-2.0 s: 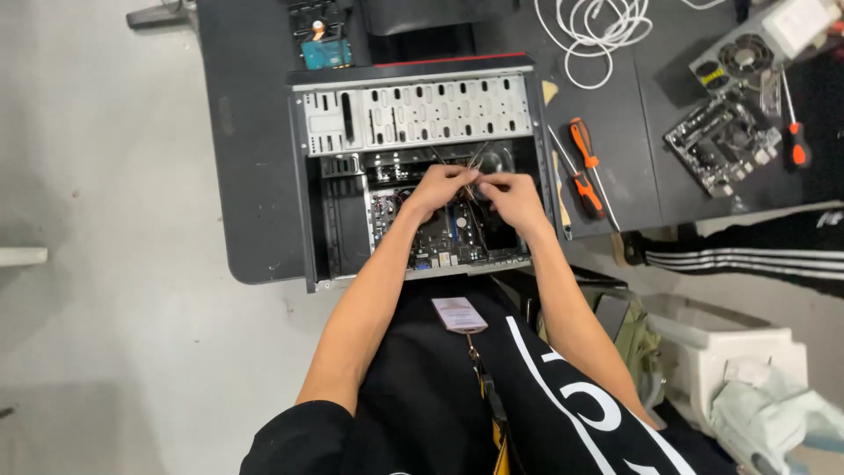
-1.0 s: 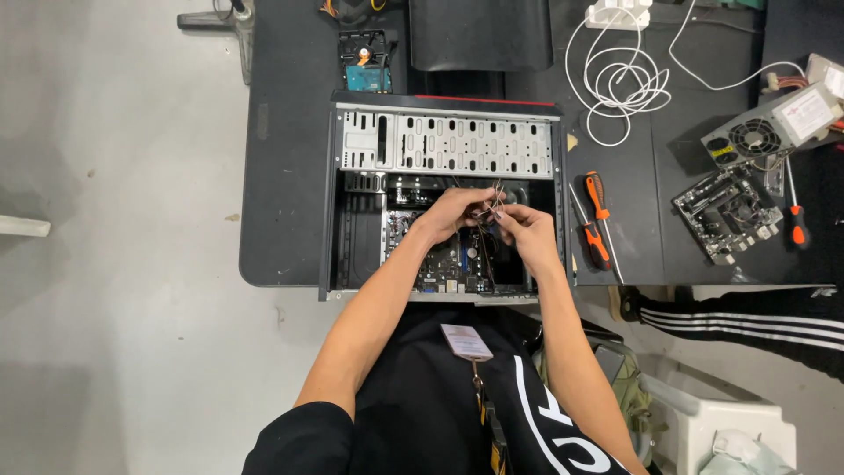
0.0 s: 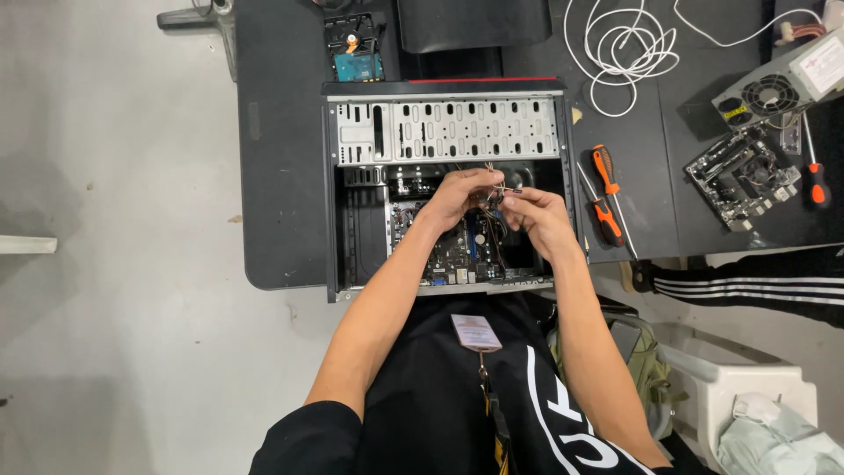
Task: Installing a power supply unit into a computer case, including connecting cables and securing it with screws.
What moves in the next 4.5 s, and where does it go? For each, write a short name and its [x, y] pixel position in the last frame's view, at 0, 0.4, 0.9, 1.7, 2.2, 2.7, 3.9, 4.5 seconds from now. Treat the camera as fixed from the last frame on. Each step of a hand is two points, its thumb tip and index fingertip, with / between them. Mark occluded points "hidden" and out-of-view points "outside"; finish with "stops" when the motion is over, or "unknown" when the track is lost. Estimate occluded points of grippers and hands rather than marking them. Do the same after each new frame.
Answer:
left hand: [500, 178]/[501, 176] [501, 178]/[501, 177] [499, 180]/[500, 178] [491, 189]/[496, 187] [501, 182]/[478, 175] [503, 183]/[506, 180] [505, 188]/[507, 189] [502, 191]/[501, 191]
right hand: [505, 202]/[504, 196] [502, 203]/[500, 201] [500, 202]/[500, 201] [515, 195]/[513, 196] [506, 198]/[507, 194] [503, 193]/[506, 191] [509, 189]/[511, 185] [517, 184]/[509, 183]

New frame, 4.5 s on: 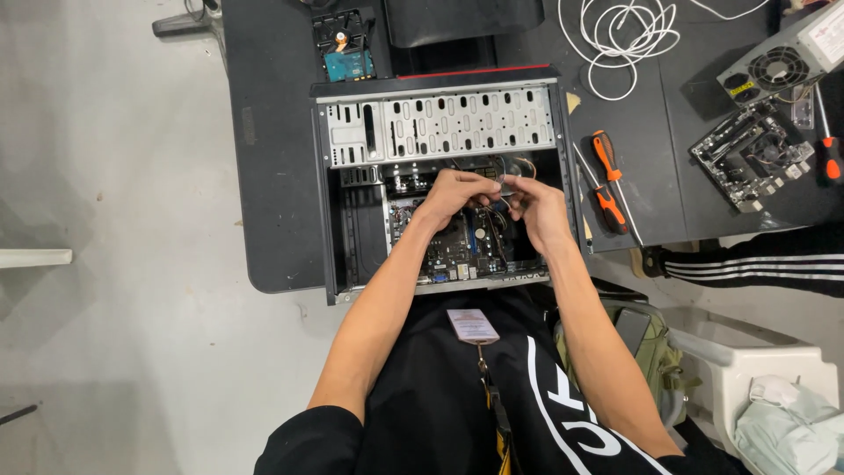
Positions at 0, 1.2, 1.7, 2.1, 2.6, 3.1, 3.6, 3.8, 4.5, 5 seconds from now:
bundle of thin multicolored case wires: [505, 183] [504, 187] [496, 198] [494, 182] stops
left hand: [498, 187]/[497, 187] [511, 172]/[505, 188] [483, 179]/[484, 192] [482, 180]/[479, 187] [480, 183]/[480, 197] [487, 181]/[483, 183] [487, 184]/[484, 186] stops
right hand: [513, 179]/[505, 179] [497, 192]/[497, 196] [506, 212]/[508, 209] [511, 198]/[515, 194] [506, 197]/[514, 195] [498, 195]/[498, 194] [496, 191]/[498, 191] [493, 193]/[496, 192] [511, 197]/[518, 196] [511, 197]/[518, 197]

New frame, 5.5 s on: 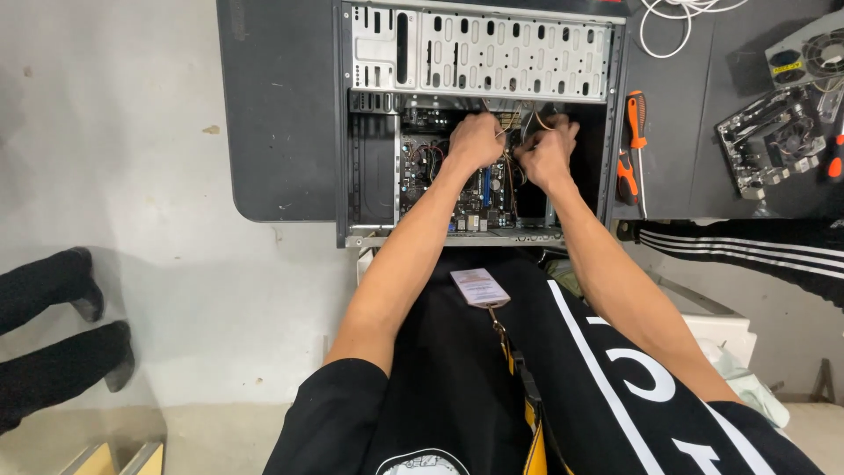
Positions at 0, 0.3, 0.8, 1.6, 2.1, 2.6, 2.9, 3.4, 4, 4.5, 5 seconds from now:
bundle of thin multicolored case wires: [514, 131] [517, 132] [519, 131] [531, 146] [519, 145] [522, 146] [522, 144] [521, 139] [530, 138] stops
left hand: [504, 138]/[500, 137] [505, 137]/[502, 134] [508, 139]/[508, 139] [528, 134]/[522, 132] [523, 158]/[524, 154] [524, 158]/[528, 148] [524, 156]/[528, 143] [522, 156]/[524, 141] [522, 144]/[522, 135] [527, 137]/[516, 150] [526, 141]/[520, 140]
right hand: [522, 150]/[530, 150] [523, 150]/[528, 143] [529, 157]/[526, 149] [548, 151]/[556, 141] [528, 157]/[530, 152] [533, 154]/[533, 148] [532, 151]/[535, 151] [531, 156]/[531, 154] [542, 148]/[537, 147] stops

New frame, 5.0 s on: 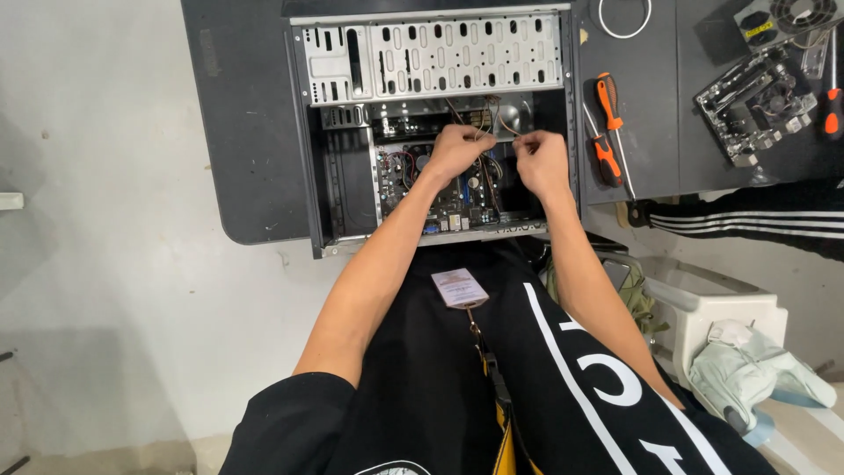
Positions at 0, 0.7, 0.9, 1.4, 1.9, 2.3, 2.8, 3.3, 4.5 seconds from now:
left hand: [496, 138]/[491, 138] [491, 143]/[487, 140] [491, 142]/[486, 141] [492, 142]/[488, 141] [485, 135]/[488, 133] [489, 135]/[493, 133] [490, 150]/[486, 149] [495, 146]/[491, 144] [490, 152]/[491, 163]
right hand: [514, 144]/[515, 143] [507, 146]/[506, 147] [503, 145]/[502, 147] [502, 148]/[500, 148] [511, 152]/[510, 142] [501, 158]/[501, 153] [504, 156]/[503, 151] [502, 146]/[504, 140] [507, 136]/[507, 137]

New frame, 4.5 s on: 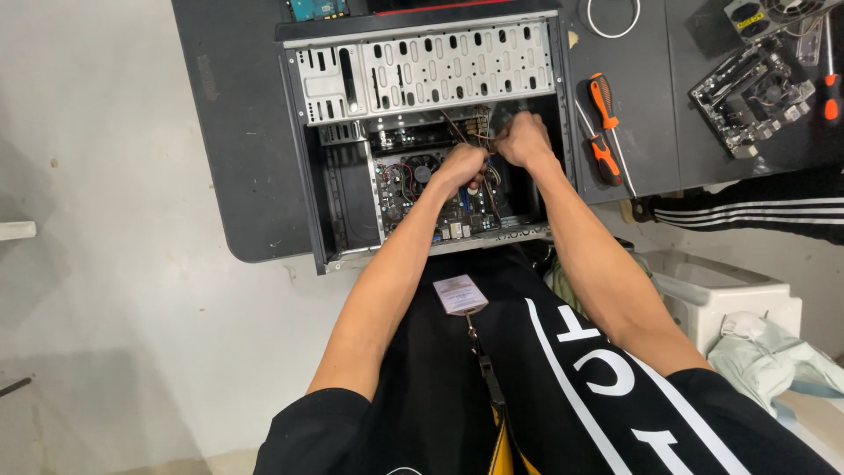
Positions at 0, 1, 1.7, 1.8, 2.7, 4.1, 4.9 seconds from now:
left hand: [486, 157]/[488, 168] [486, 155]/[487, 165] [483, 155]/[484, 165] [482, 155]/[484, 164] [487, 147]/[482, 147] [466, 151]/[476, 149] [485, 145]/[484, 139]

